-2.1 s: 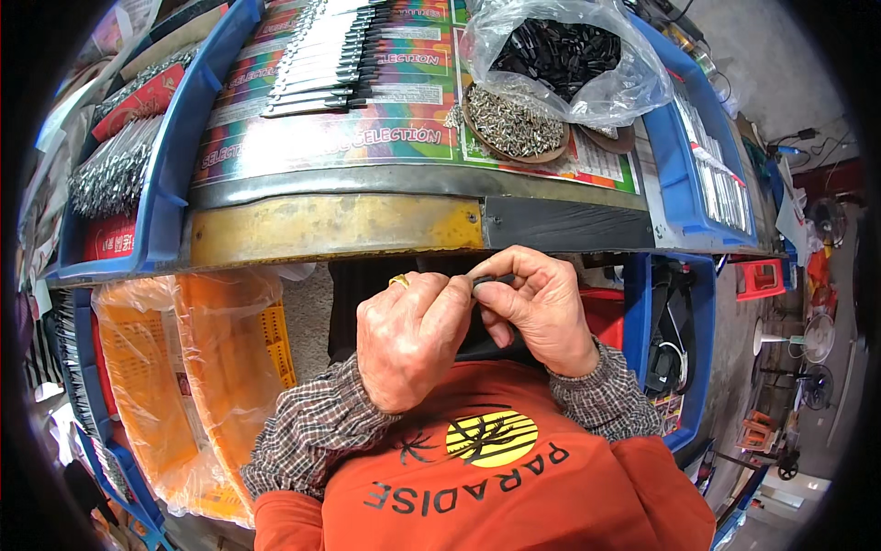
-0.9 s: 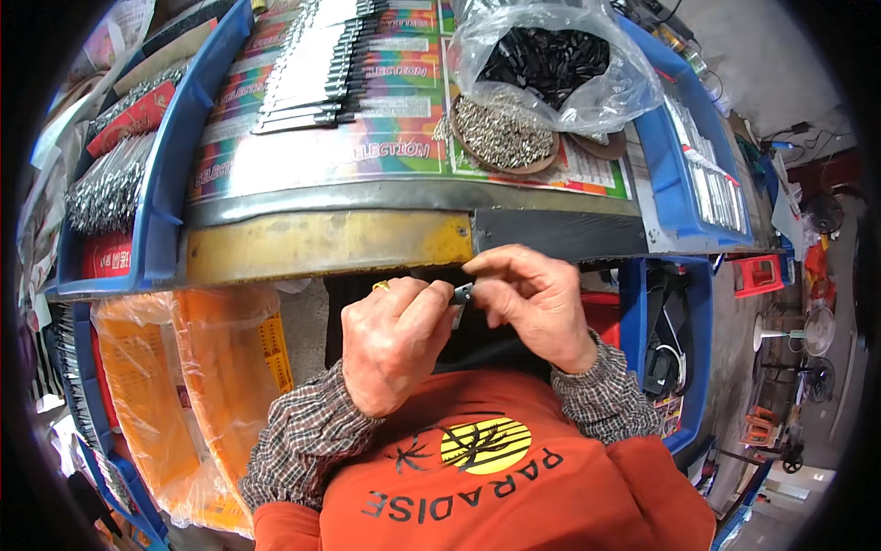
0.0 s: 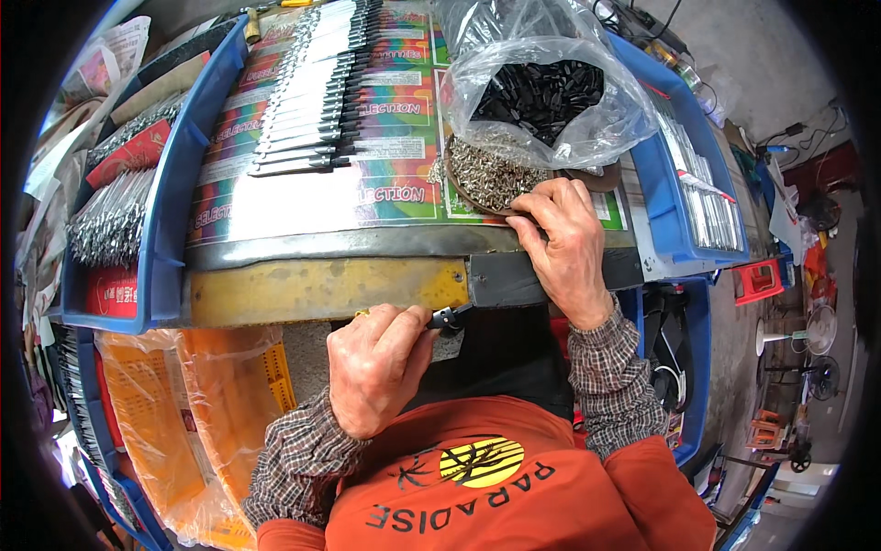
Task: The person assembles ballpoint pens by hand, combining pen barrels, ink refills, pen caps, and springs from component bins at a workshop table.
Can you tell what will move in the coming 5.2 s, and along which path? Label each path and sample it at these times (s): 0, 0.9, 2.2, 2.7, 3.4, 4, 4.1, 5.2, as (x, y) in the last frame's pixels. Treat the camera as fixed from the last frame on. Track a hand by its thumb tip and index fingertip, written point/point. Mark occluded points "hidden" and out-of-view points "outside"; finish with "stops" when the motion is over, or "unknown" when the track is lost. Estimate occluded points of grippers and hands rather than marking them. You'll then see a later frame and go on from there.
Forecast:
silver pen with black cap: (439, 320) (438, 327) (453, 344) (453, 345) (436, 311) (319, 95) (332, 80) (340, 62)
left hand: (423, 331)/(422, 319) (426, 337)/(426, 326) (443, 357)/(443, 343) (441, 355)/(442, 339) (416, 323)/(418, 312) (296, 112)/(305, 95) (314, 92)/(323, 77) (329, 77)/(339, 67)
right hand: (517, 219)/(521, 204) (517, 215)/(518, 207) (466, 337)/(472, 327) (465, 347)/(463, 338) (464, 322)/(463, 299) (484, 281)/(476, 273) (486, 287)/(478, 276) (484, 303)/(479, 285)

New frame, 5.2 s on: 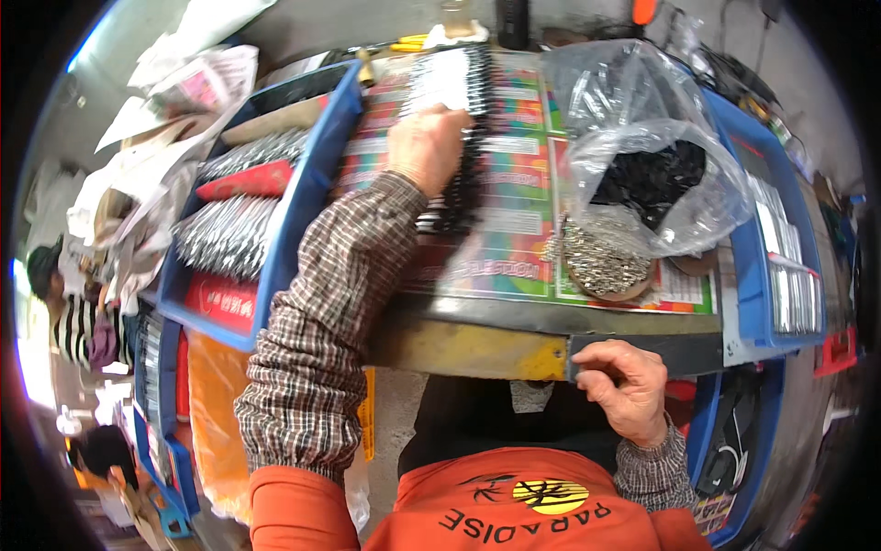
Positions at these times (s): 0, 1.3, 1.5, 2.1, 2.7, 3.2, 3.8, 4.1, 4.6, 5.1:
slim silver pen barrel: hidden hidden hidden (204, 182) (401, 293) (482, 333) (521, 338) (530, 349) (544, 373) (551, 396)
thin silver pen refill: hidden hidden hidden hidden hidden hidden hidden (788, 272) (708, 353) (591, 397)
left hand: (455, 135)/(465, 126) (198, 189)/(200, 189) (194, 191)/(198, 189) (201, 210)/(204, 195) (404, 329)/(406, 301) (482, 359)/(484, 339) (522, 353)/(520, 342) (529, 364)/(524, 355) (543, 384)/(545, 369) (551, 397)/(558, 383)
right hand: (578, 375)/(577, 358) (607, 347)/(604, 341) (608, 346)/(605, 340) (603, 352)/(599, 346) (648, 357)/(648, 350) (784, 296)/(786, 296) (769, 292)/(770, 293) (783, 297)/(784, 295) (703, 358)/(699, 347) (590, 403)/(582, 376)

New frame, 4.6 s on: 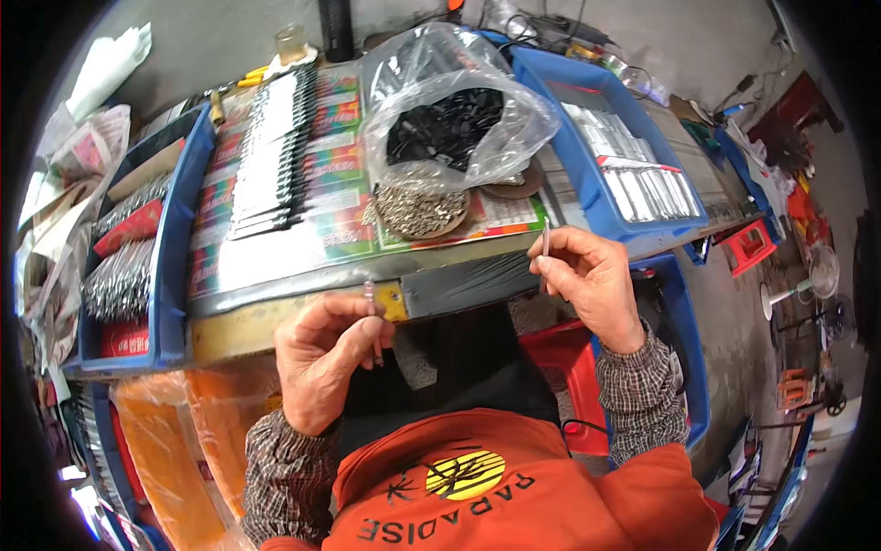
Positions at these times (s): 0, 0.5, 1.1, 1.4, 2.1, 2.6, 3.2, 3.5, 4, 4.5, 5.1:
slim silver pen barrel: (372, 314) (391, 336) (400, 342) (400, 342) (400, 342) (415, 348) (397, 328) (381, 322) (373, 324) (376, 329) (397, 353)
thin silver pen refill: (545, 255) (436, 330) (410, 342) (408, 343) (407, 344) (424, 344) (408, 322) (391, 316) (384, 316) (386, 322) (408, 347)
black plastic pen cap: hidden hidden hidden hidden hidden hidden hidden hidden hidden (433, 193) (423, 328)
left hand: (374, 323)/(373, 311) (389, 335)/(393, 322) (395, 339)/(401, 328) (397, 340)/(403, 328) (397, 338)/(403, 330) (415, 367)/(418, 359) (399, 332)/(395, 320) (380, 334)/(375, 319) (374, 333)/(370, 317) (373, 334)/(369, 324) (396, 362)/(391, 345)
right hand: (541, 260)/(533, 253) (438, 335)/(419, 313) (414, 354)/(390, 307) (412, 355)/(390, 306) (410, 354)/(391, 304) (421, 350)/(411, 340) (435, 261)/(432, 249) (450, 134)/(450, 123) (437, 113)/(442, 103) (439, 197)/(432, 185) (436, 328)/(420, 312)

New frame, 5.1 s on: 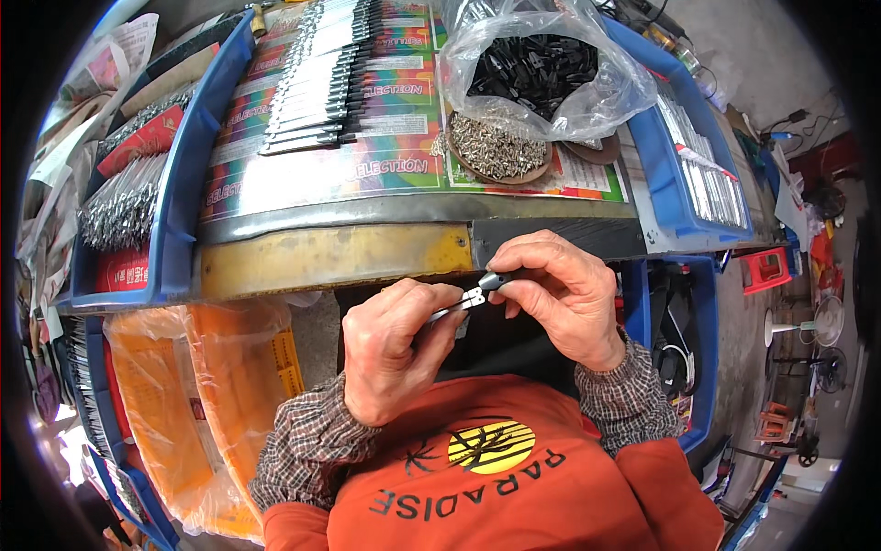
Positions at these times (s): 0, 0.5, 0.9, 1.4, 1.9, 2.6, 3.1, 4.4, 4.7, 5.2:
slim silver pen barrel: (456, 306) (461, 315) (455, 326) (456, 335) (463, 352) (465, 346) (463, 339) (434, 298) (437, 300) (447, 307)
black plastic pen cap: (493, 281) (482, 301) (483, 313) (477, 327) (478, 348) (478, 343) (475, 335) (447, 293) (449, 296) (460, 302)
left hand: (452, 316)/(453, 296) (459, 323)/(462, 307) (459, 334)/(464, 317) (457, 344)/(456, 328) (461, 359)/(461, 347) (462, 353)/(462, 342) unknown
right hand: (507, 284)/(495, 263) (496, 300)/(488, 285) (490, 320)/(481, 300) (479, 336)/(474, 316) (483, 352)/(477, 338) (485, 345)/(477, 330) (481, 341)/(474, 321) (522, 189)/(523, 178) (523, 187)/(527, 180) (487, 280)/(494, 270)

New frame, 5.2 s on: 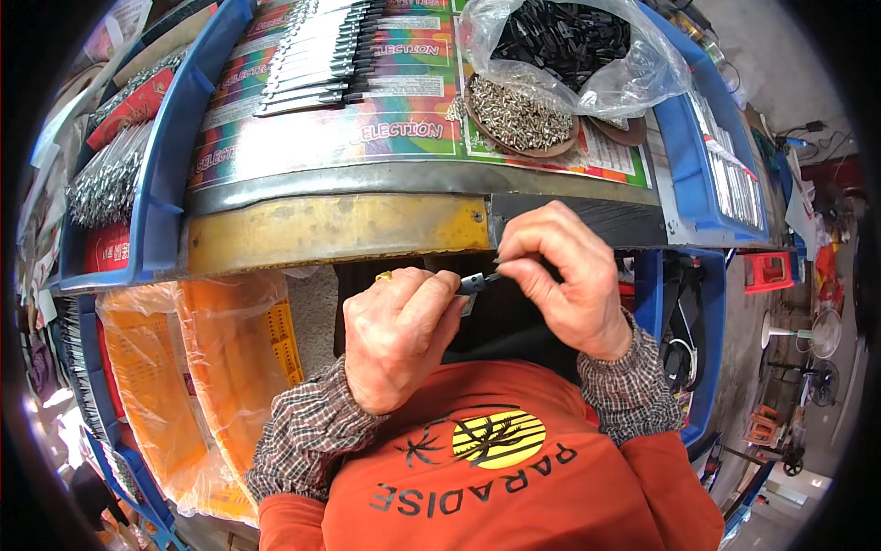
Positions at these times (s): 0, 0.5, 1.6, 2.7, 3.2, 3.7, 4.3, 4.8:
slim silver pen barrel: (458, 288) (476, 302) hidden (453, 266) (456, 265) (458, 279) (468, 285) (468, 281)
black plastic pen cap: (472, 284) (486, 301) hidden (465, 263) (466, 262) (472, 275) stops
left hand: (452, 302)/(453, 285) (468, 314)/(470, 298) (458, 303)/(464, 288) (436, 279)/(441, 261) (442, 279)/(445, 262) (454, 288)/(451, 275) (460, 302)/(461, 281) (459, 296)/(457, 281)
right hand: (504, 261)/(514, 251) (491, 291)/(499, 279) (486, 310)/(491, 287) (543, 167)/(555, 150) (546, 159)/(551, 157) (512, 255)/(519, 247) (494, 286)/(503, 271) (492, 285)/(492, 266)

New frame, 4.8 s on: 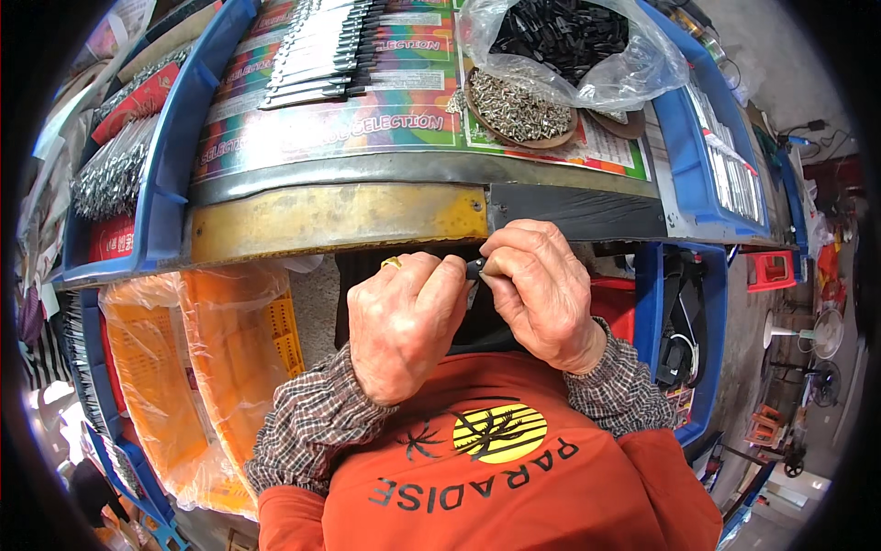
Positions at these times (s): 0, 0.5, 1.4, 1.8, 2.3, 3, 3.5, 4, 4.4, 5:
slim silver pen barrel: (468, 270) (470, 269) (468, 278) (469, 280) (462, 276) (466, 274) (465, 280) (465, 275) (465, 269) (359, 164)
black plastic pen cap: (475, 269) (476, 266) (481, 276) (482, 280) (473, 273) (474, 273) (476, 278) (469, 273) (472, 267) (378, 156)
left hand: (459, 286)/(457, 270) (455, 285)/(456, 269) (462, 292)/(463, 276) (460, 291)/(462, 278) (452, 290)/(454, 273) (454, 290)/(458, 274) (457, 292)/(457, 277) (458, 289)/(459, 274) (456, 278)/(460, 264) (362, 169)/(356, 157)
right hand: (492, 275)/(492, 255) (494, 276)/(492, 254) (489, 283)/(476, 261) (491, 281)/(477, 262) (483, 276)/(469, 257) (479, 267)/(467, 264) (485, 270)/(468, 260) (474, 267)/(464, 259) (478, 265)/(467, 251) (513, 215)/(511, 201)

